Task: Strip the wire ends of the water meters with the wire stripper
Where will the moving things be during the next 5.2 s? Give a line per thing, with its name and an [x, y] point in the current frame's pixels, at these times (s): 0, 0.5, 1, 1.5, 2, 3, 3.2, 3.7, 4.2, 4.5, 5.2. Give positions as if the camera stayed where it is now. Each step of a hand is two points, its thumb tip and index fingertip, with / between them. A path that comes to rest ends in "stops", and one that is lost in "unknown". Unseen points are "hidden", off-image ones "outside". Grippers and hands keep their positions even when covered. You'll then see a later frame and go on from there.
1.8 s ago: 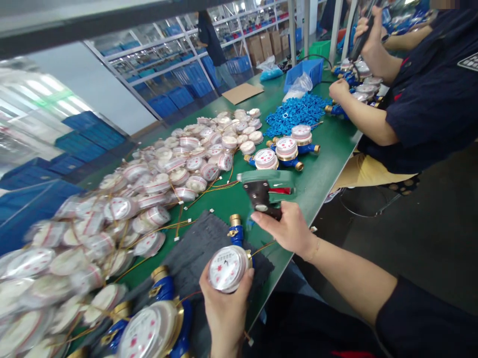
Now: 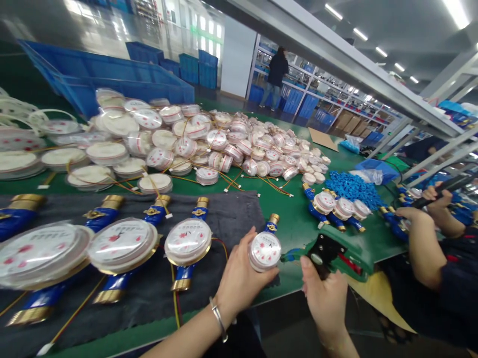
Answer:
green wire stripper: [332, 254] [316, 196] [355, 213] [429, 311] [390, 299] [371, 293] [374, 296] [370, 290] [309, 239] [290, 219] [247, 287]
blue water meter with white dial: [265, 251] [264, 251] [262, 248] [302, 208] [307, 206] stops
blue water meter with white dial: [187, 242] [187, 242] [187, 242] [187, 242] [190, 239] [221, 254] [218, 252] [219, 251] [219, 254] [218, 253] [215, 258]
left hand: [272, 269]/[257, 232] [271, 272]/[254, 233] [270, 267]/[261, 238] [313, 218]/[299, 200] [210, 252]/[203, 218] [217, 283]/[240, 236] [223, 276]/[224, 222] [227, 272]/[226, 229] [229, 273]/[222, 234] [228, 273]/[221, 234] [220, 280]/[218, 240]
right hand: [302, 260]/[304, 280] [292, 214]/[296, 226] [325, 225]/[323, 240] [389, 294]/[379, 316] [357, 288]/[353, 314] [339, 290]/[332, 308] [343, 292]/[334, 298] [334, 287]/[328, 307] [284, 247]/[275, 255] [270, 235]/[266, 234] [206, 306]/[198, 295]

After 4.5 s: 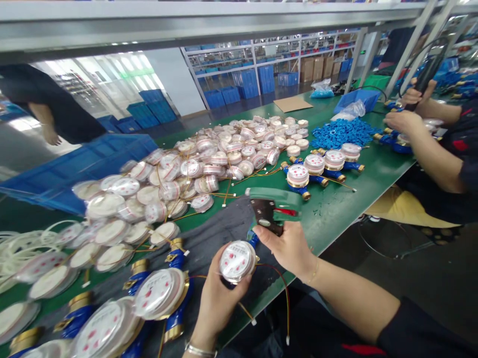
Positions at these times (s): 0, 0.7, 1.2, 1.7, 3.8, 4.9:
green wire stripper: [269, 207] [248, 284] [267, 289] [276, 245] [336, 234] [338, 237]
blue water meter with white dial: [237, 262] [234, 268] [238, 271] [238, 266] [282, 191] [282, 191]
blue water meter with white dial: [161, 293] [161, 293] [161, 293] [161, 293] [160, 306] [207, 296]
left hand: [249, 272]/[230, 246] [243, 282]/[229, 253] [247, 288]/[227, 257] [247, 285]/[226, 254] [169, 318]/[148, 290] [217, 321]/[203, 269]
right hand: [255, 231]/[256, 230] [221, 314]/[213, 309] [233, 317]/[231, 307] [257, 267]/[272, 282] [316, 243]/[326, 262] [313, 251]/[320, 272]

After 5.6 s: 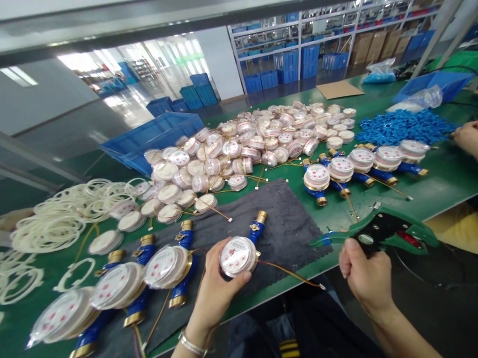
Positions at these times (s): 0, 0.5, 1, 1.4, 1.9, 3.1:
green wire stripper: [381, 231] [262, 204] [261, 207] [238, 297] [303, 257] [243, 203]
left hand: [249, 270]/[231, 241] [251, 271]/[231, 244] [250, 279]/[230, 248] [246, 280]/[231, 251] [248, 283]/[229, 250] [244, 279]/[227, 244]
right hand: [346, 243]/[348, 268] [251, 225]/[254, 229] [246, 238]/[256, 248] [220, 324]/[216, 309] [258, 286]/[268, 294] [237, 225]/[246, 227]

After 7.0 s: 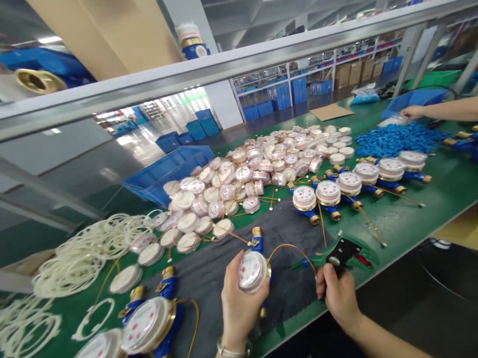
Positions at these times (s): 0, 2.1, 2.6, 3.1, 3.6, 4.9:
green wire stripper: [345, 254] [282, 203] [245, 212] [274, 279] [306, 266] [213, 250]
blue water meter with white dial: [252, 271] [255, 270] [253, 274] [253, 279] [253, 283] [251, 284]
right hand: [326, 265]/[319, 284] [275, 228]/[279, 236] [245, 231]/[252, 232] [253, 313]/[249, 300] [279, 296]/[289, 302] [222, 260]/[233, 254]

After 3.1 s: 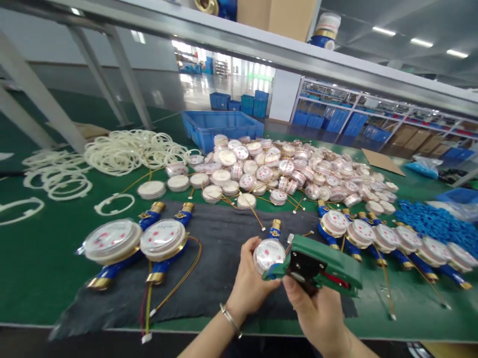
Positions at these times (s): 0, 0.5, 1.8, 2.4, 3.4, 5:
green wire stripper: [314, 266] [347, 275] [251, 208] [407, 285] [401, 279] hidden
blue water meter with white dial: [267, 255] [271, 258] [268, 259] [254, 261] [287, 213] [305, 214]
blue water meter with white dial: [163, 240] [163, 240] [163, 240] [163, 240] [163, 240] [154, 252]
right hand: [283, 282]/[277, 269] [309, 283]/[306, 295] [257, 222]/[264, 223] [385, 288]/[373, 309] [383, 279]/[368, 291] unknown

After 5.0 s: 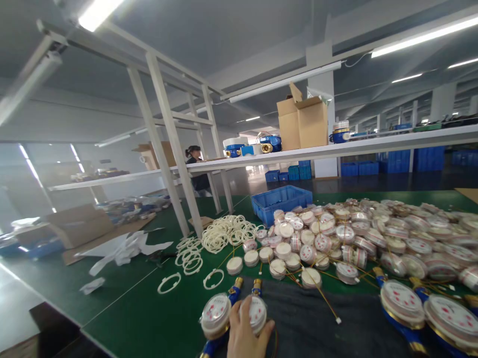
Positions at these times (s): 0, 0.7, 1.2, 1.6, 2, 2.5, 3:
blue water meter with white dial: [255, 314] [264, 301] [318, 312] [355, 326] stops
left hand: [262, 320]/[252, 298] [280, 306]/[261, 289] [334, 333]/[315, 289] [377, 351]/[354, 305] [371, 349]/[346, 292] [367, 349]/[347, 291] [376, 345]/[347, 299]

